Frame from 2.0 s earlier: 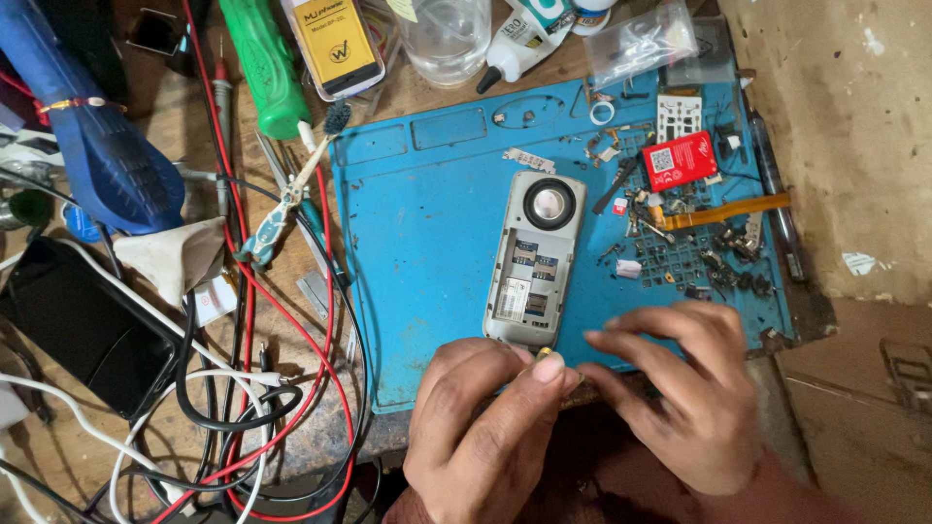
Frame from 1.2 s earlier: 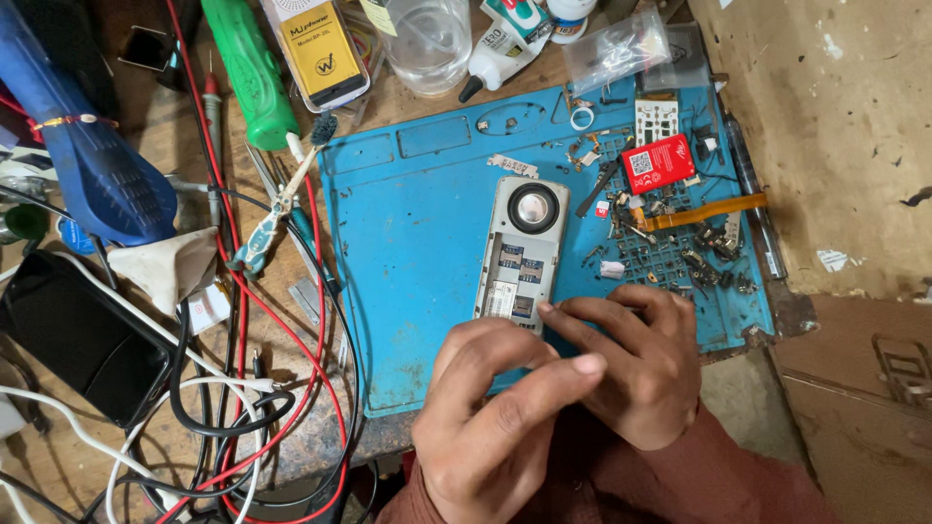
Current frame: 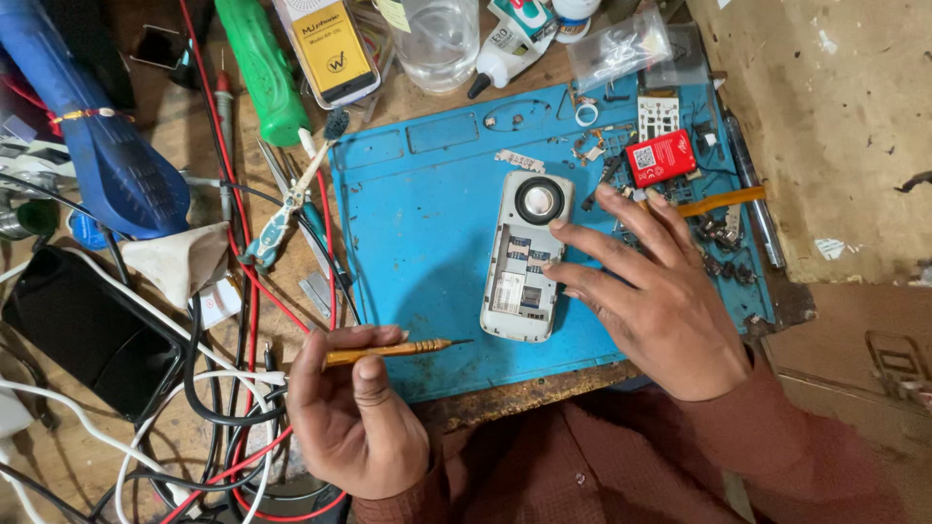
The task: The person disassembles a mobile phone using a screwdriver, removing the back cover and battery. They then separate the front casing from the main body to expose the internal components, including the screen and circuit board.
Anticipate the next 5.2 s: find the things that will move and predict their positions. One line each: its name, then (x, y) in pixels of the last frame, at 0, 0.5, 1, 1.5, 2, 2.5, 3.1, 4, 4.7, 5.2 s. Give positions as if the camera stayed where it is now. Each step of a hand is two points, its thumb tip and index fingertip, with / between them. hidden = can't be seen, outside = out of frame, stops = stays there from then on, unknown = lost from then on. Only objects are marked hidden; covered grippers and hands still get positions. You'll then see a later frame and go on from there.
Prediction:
silver and blue keypad phone: (527, 258) (526, 269) (530, 270) (507, 267) (505, 270) (505, 270) (508, 270) (518, 272) (517, 270) (534, 280)
gold precision screwdriver: (390, 349) (386, 352) (398, 351) (400, 348) (404, 354) (425, 368) (427, 380) (423, 375) (370, 373) (383, 367)
left hand: (372, 361)/(320, 331) (361, 362)/(302, 340) (376, 355)/(325, 333) (380, 352)/(331, 332) (389, 358)/(328, 348) (445, 367)/(383, 383) (463, 363)/(410, 380) (444, 368)/(394, 380) (401, 373)/(291, 378) (399, 370)/(381, 360)
right hand: (576, 296)/(553, 273) (542, 313)/(545, 248) (564, 292)/(563, 190) (549, 338)/(577, 235) (547, 332)/(582, 242) (545, 332)/(586, 238) (558, 325)/(558, 269) (541, 365)/(540, 333) (548, 328)/(589, 238) (564, 331)/(616, 271)

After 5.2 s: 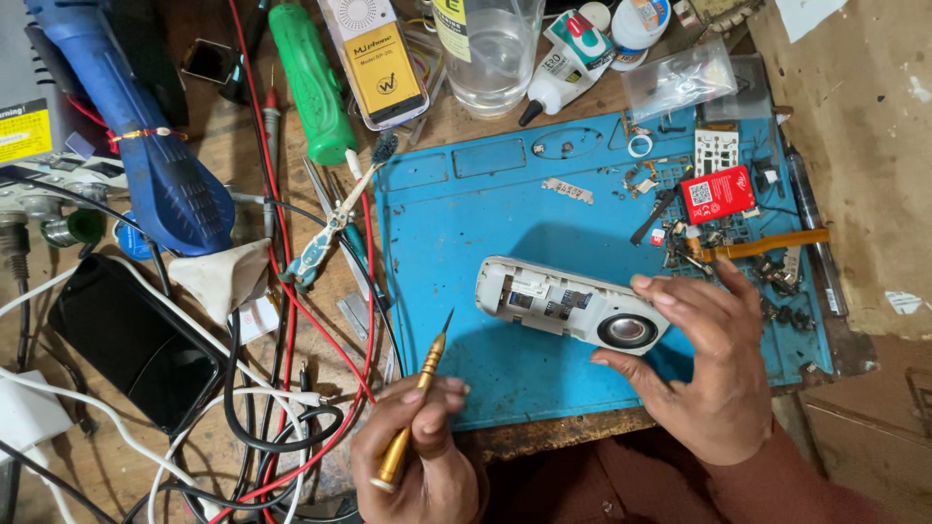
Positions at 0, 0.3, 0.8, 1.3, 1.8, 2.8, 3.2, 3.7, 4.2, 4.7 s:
silver and blue keypad phone: (572, 306) (569, 295) (592, 322) (624, 315) (567, 278) (574, 269) (579, 266) (571, 285) (558, 258) (578, 260)
gold precision screwdriver: (417, 397) (423, 284) (469, 242) (468, 260) stops
yellow phone battery: (382, 68) (382, 68) (382, 68) (382, 68) (382, 68) (384, 43) outside (466, 370) (588, 313) (588, 290)
left hand: (433, 401)/(413, 389) (457, 346)/(437, 309) (531, 371)/(515, 280) (604, 392)/(506, 297) (584, 386)/(529, 335) (365, 78)/outside outside (418, 365)/(443, 271) (566, 340)/(565, 300) (602, 348)/(592, 289)
right hand: (599, 357)/(664, 301) (601, 341)/(655, 274) (608, 372)/(673, 299) (702, 348)/(656, 267) (634, 268)/(555, 230) (661, 242)/(551, 224) (661, 241)/(558, 231) (653, 259)/(545, 260) (644, 252)/(561, 256) (645, 241)/(538, 265)

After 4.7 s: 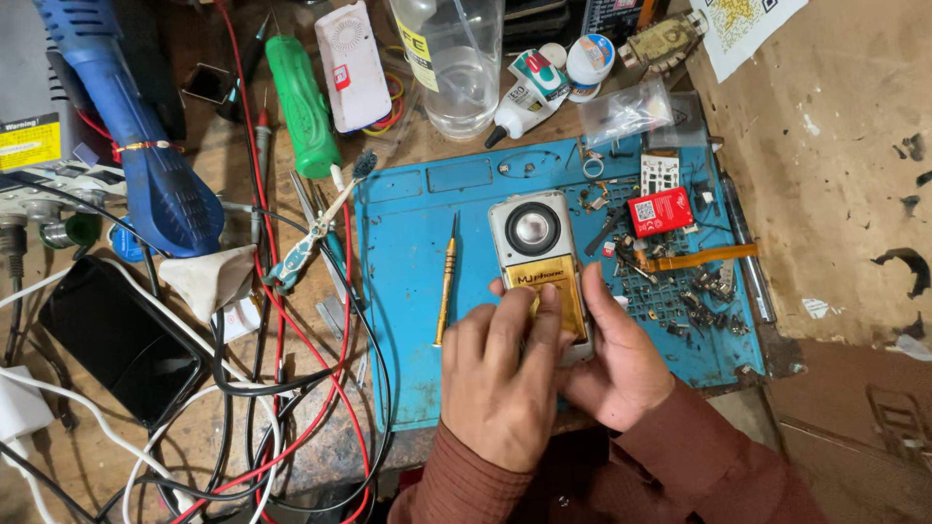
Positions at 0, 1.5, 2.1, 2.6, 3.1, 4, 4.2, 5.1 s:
silver and blue keypad phone: (540, 272) (529, 286) (524, 293) (528, 290) (540, 279) (527, 266) (520, 270) (540, 261)
white charging cable: (211, 389) (211, 389) (198, 385) (123, 482) (212, 446) (329, 406) (332, 407) (322, 395)
left hand: (557, 344)/(547, 291) outside (237, 478)/(228, 435) outside (338, 452)/(313, 421) (507, 389)/(484, 376) (515, 386)/(493, 373) (504, 379)/(489, 363)
right hand: (596, 256)/(506, 276) (540, 326)/(528, 273) (543, 306)/(522, 274) (548, 303)/(520, 263) (556, 295)/(533, 264) (565, 261)/(519, 253) (558, 275)/(514, 248) (550, 296)/(553, 237)

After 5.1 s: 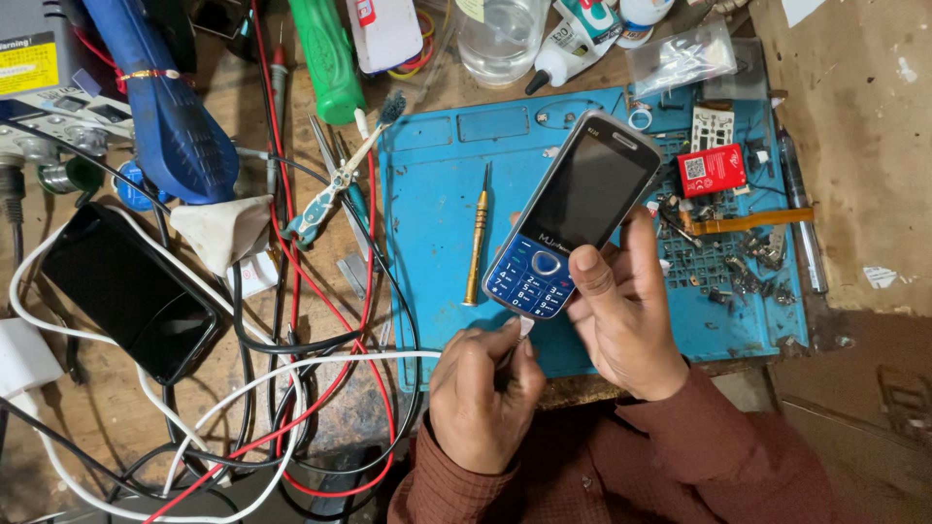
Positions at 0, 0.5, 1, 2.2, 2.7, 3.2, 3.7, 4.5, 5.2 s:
silver and blue keypad phone: (572, 217) (557, 216) (557, 215) (559, 216) (558, 215) (561, 219) (559, 219) (553, 216) (552, 215)
right hand: (585, 256)/(587, 191) (594, 241)/(571, 193) (591, 243)/(567, 192) (572, 281)/(567, 197) (567, 287)/(566, 193) (572, 288)/(568, 191) (574, 288)/(569, 190) (566, 288)/(562, 190) (566, 286)/(565, 189)

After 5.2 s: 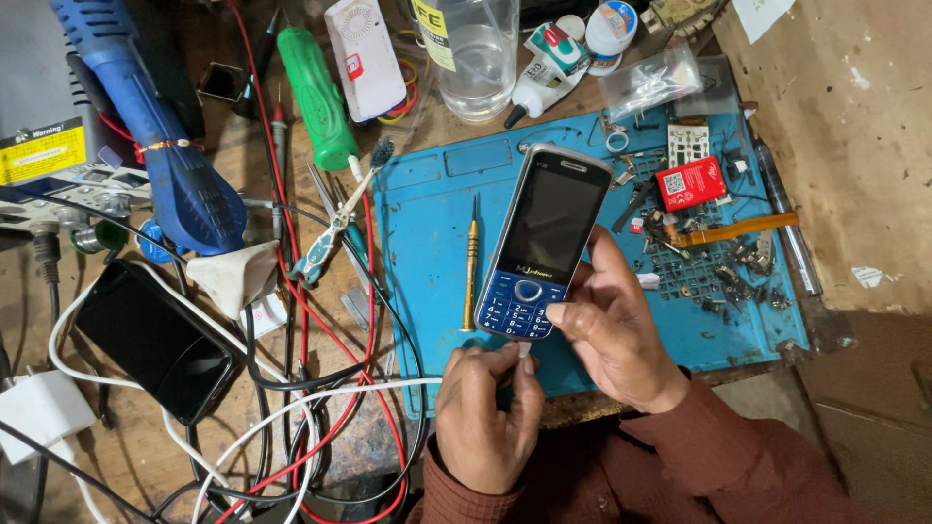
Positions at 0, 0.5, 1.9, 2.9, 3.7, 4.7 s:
silver and blue keypad phone: (542, 242) (547, 245) (547, 240) (543, 247) (617, 271) (608, 260)
right hand: (557, 309)/(553, 216) (557, 310)/(550, 222) (614, 269)/(555, 217) (582, 263)/(546, 225) (674, 264)/(573, 238) (663, 277)/(542, 212)

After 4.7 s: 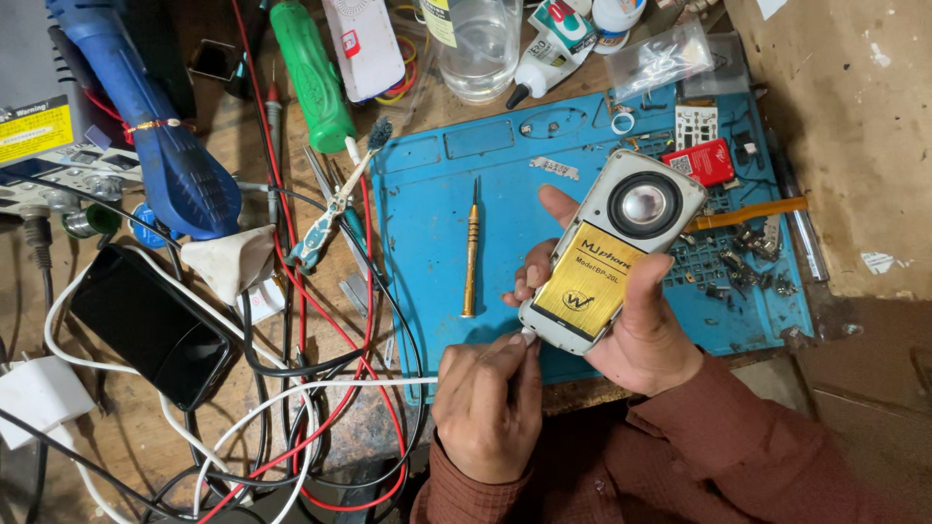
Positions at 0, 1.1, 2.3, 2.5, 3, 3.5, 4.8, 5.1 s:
silver and blue keypad phone: (612, 250) (610, 249) (575, 271) (596, 258) (588, 260) (557, 305) (544, 305) (545, 301)
gold precision screwdriver: (472, 252) (472, 252) (472, 252) (472, 252) (472, 252) (472, 252) (480, 414) (459, 398)
yellow phone battery: (587, 279) (598, 267) (561, 318) (563, 299) (415, 296) (412, 196) (409, 226) (409, 226)
white charging cable: (332, 383) (277, 364) (250, 382) stops
left hand: (532, 345)/(520, 344) (274, 421)/(274, 391) (590, 319)/(529, 284) (582, 327)/(502, 278) (404, 329)/(380, 309) (442, 237)/(422, 211) (495, 391)/(485, 381) (489, 377)/(475, 372)
right hand: (671, 270)/(543, 199) (712, 220)/(551, 201) (652, 294)/(521, 252) (672, 257)/(544, 221) (667, 223)/(548, 206) (577, 365)/(549, 258) (565, 396)/(569, 310) (561, 393)/(568, 326)

